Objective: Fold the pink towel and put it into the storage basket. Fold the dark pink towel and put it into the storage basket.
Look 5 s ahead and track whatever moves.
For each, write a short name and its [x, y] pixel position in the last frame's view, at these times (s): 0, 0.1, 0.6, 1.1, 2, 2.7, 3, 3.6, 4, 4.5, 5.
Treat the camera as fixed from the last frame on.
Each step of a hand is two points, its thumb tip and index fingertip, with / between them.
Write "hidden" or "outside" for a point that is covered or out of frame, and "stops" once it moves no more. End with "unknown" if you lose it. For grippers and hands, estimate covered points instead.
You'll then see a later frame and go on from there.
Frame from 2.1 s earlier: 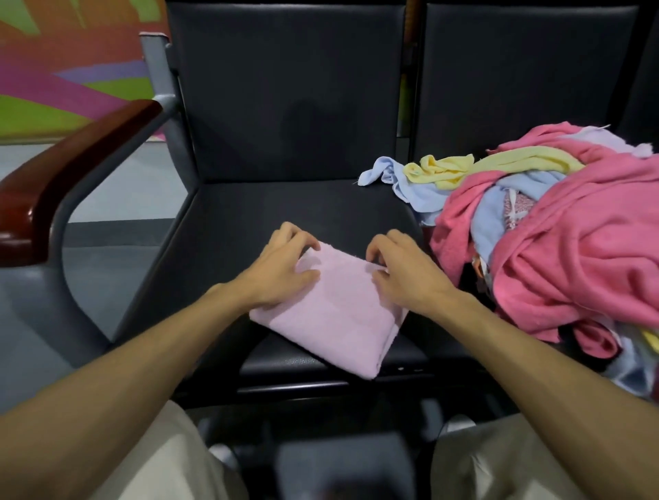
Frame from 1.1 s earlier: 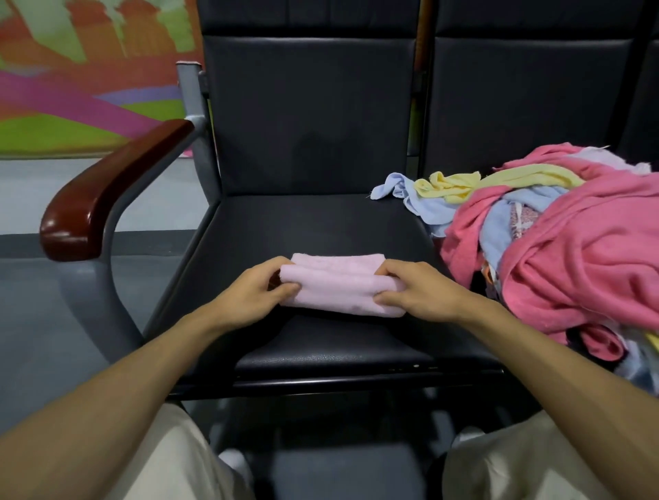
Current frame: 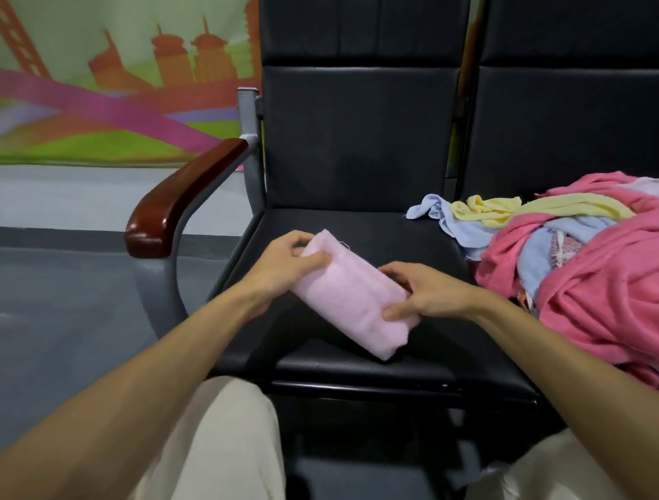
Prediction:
light pink towel: [353, 295] [320, 286] outside outside outside hidden hidden hidden hidden hidden hidden
dark pink towel: [608, 291] [608, 291] [608, 291] [608, 291] [608, 291] [608, 291] outside outside [424, 294] [337, 309] [329, 313]
left hand: [329, 256]/[325, 243] [300, 249]/[296, 233] outside outside outside [471, 278]/[476, 274] [592, 276]/[570, 265] [520, 192]/[530, 202] [369, 218]/[363, 216] [300, 277]/[290, 291] [272, 288]/[274, 292]
right hand: [382, 317]/[375, 289] [357, 312]/[355, 302] [22, 436]/[28, 449] outside outside [553, 280]/[532, 281] [658, 270]/outside outside/[637, 254] [449, 195]/[447, 183] [381, 286]/[377, 289] [355, 307]/[363, 306]

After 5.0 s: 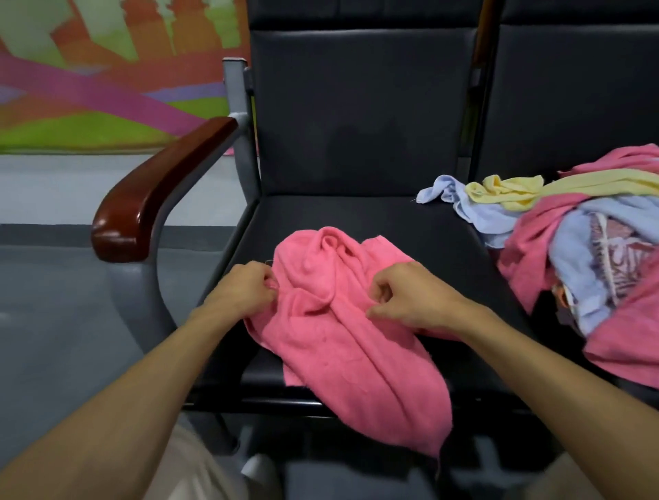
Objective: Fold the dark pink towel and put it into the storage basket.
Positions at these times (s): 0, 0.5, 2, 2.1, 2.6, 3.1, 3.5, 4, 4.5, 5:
dark pink towel: [345, 330] [319, 350] [369, 368] [374, 362] [410, 120] [501, 90] [458, 159] hidden [439, 364] [394, 279]
left hand: [271, 288]/[273, 292] [281, 313]/[248, 307] [255, 223]/[270, 236] [255, 219]/[271, 231] outside outside outside outside outside [126, 44]/[143, 59]
right hand: [369, 310]/[379, 309] [341, 309]/[363, 315] [462, 258]/[457, 279] [475, 226]/[468, 239] outside outside outside outside outside outside

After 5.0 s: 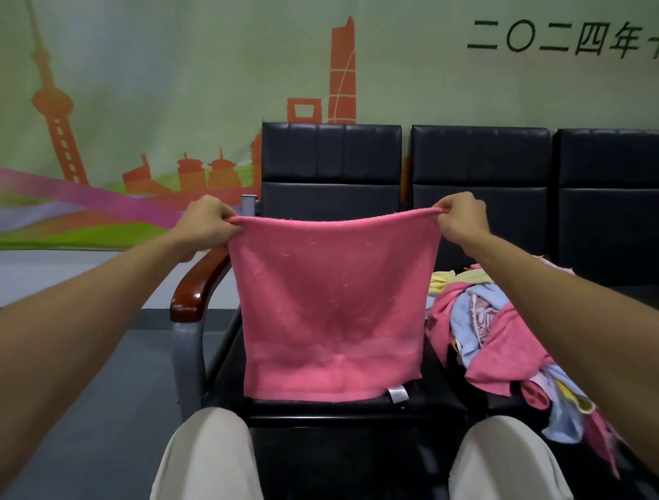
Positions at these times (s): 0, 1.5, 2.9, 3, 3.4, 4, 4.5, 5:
dark pink towel: [333, 307] [338, 376] [334, 341] [334, 339] [333, 334] [333, 350] [332, 355] [330, 350]
left hand: [238, 227]/[241, 230] [277, 299]/[280, 299] [275, 359]/[272, 358] [272, 360]/[270, 353] [262, 355]/[268, 348] [265, 303]/[270, 307] [269, 322]/[264, 310] [276, 336]/[268, 341]
right hand: [443, 215]/[433, 210] [396, 296]/[390, 295] [403, 366]/[402, 366] [404, 361]/[401, 358] [402, 348]/[405, 341] [394, 318]/[391, 314] [387, 326]/[384, 320] [380, 329]/[376, 320]

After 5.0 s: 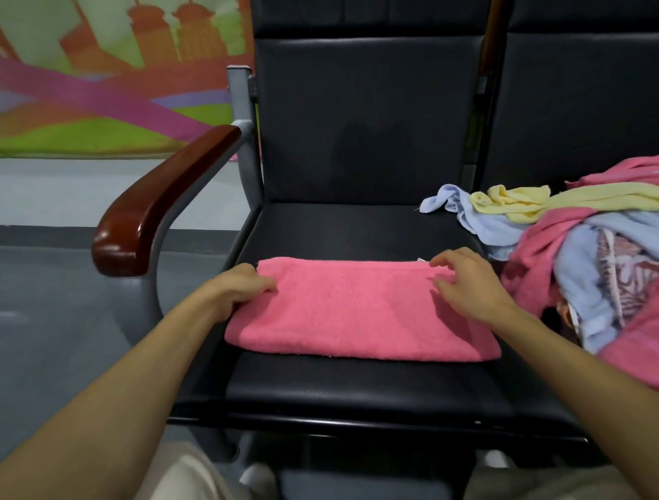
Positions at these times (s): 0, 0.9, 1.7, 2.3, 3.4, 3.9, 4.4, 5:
dark pink towel: [358, 309] [456, 311] [380, 309] [373, 295] [367, 317] [366, 308] outside outside
left hand: [278, 288]/[267, 294] [483, 287]/[471, 302] [347, 339]/[345, 318] [318, 307]/[324, 290] [323, 298]/[302, 311] [337, 265]/[338, 237] outside/[15, 276] outside
right hand: [437, 281]/[431, 266] [514, 286]/[499, 277] [393, 314]/[389, 284] [414, 332]/[407, 303] [417, 316]/[402, 305] [415, 338]/[391, 316] [111, 364]/[146, 340] outside

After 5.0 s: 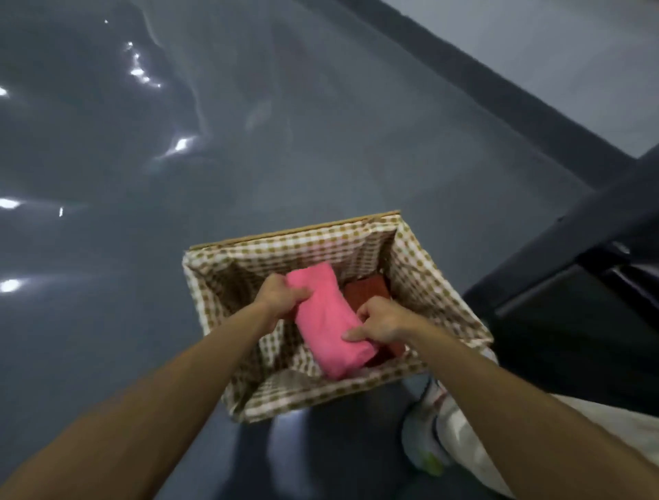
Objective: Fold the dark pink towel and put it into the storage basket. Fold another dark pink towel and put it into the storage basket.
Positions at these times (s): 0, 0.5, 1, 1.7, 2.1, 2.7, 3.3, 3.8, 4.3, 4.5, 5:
dark pink towel: [329, 320] [292, 336] [311, 360] hidden hidden hidden hidden hidden hidden hidden hidden
left hand: [312, 294]/[308, 293] [283, 313]/[268, 310] [428, 273]/[442, 274] unknown
right hand: [338, 339]/[357, 338] [317, 342]/[317, 339] [510, 306]/[497, 303] unknown

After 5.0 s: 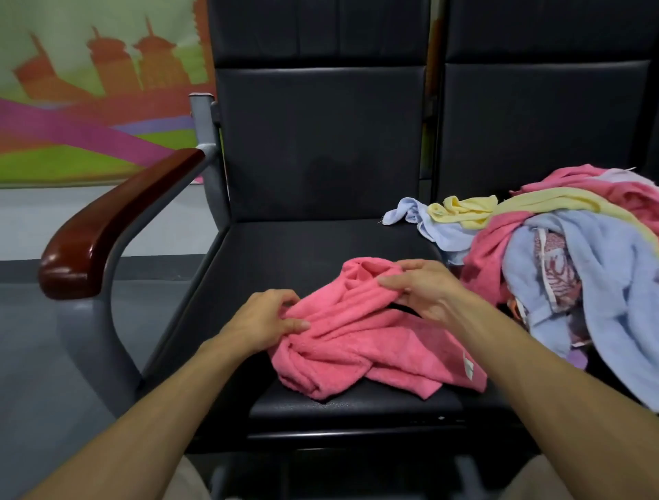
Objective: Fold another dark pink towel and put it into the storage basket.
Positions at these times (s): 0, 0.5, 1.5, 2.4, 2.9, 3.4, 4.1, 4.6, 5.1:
dark pink towel: [360, 332] [356, 324] [343, 206] [364, 221] [314, 183] [305, 290] [343, 332] [337, 322] [332, 313]
left hand: [308, 323]/[304, 313] [254, 261]/[269, 265] [154, 56]/[178, 46] outside outside outside/[9, 63] [217, 200]/[224, 212] [265, 252]/[260, 236] [270, 377]/[256, 361]
right hand: [379, 285]/[382, 268] [430, 323]/[435, 302] [497, 22]/outside outside outside [577, 45]/[580, 26] [457, 200]/[452, 200] [419, 246]/[413, 241] [419, 354]/[428, 351]

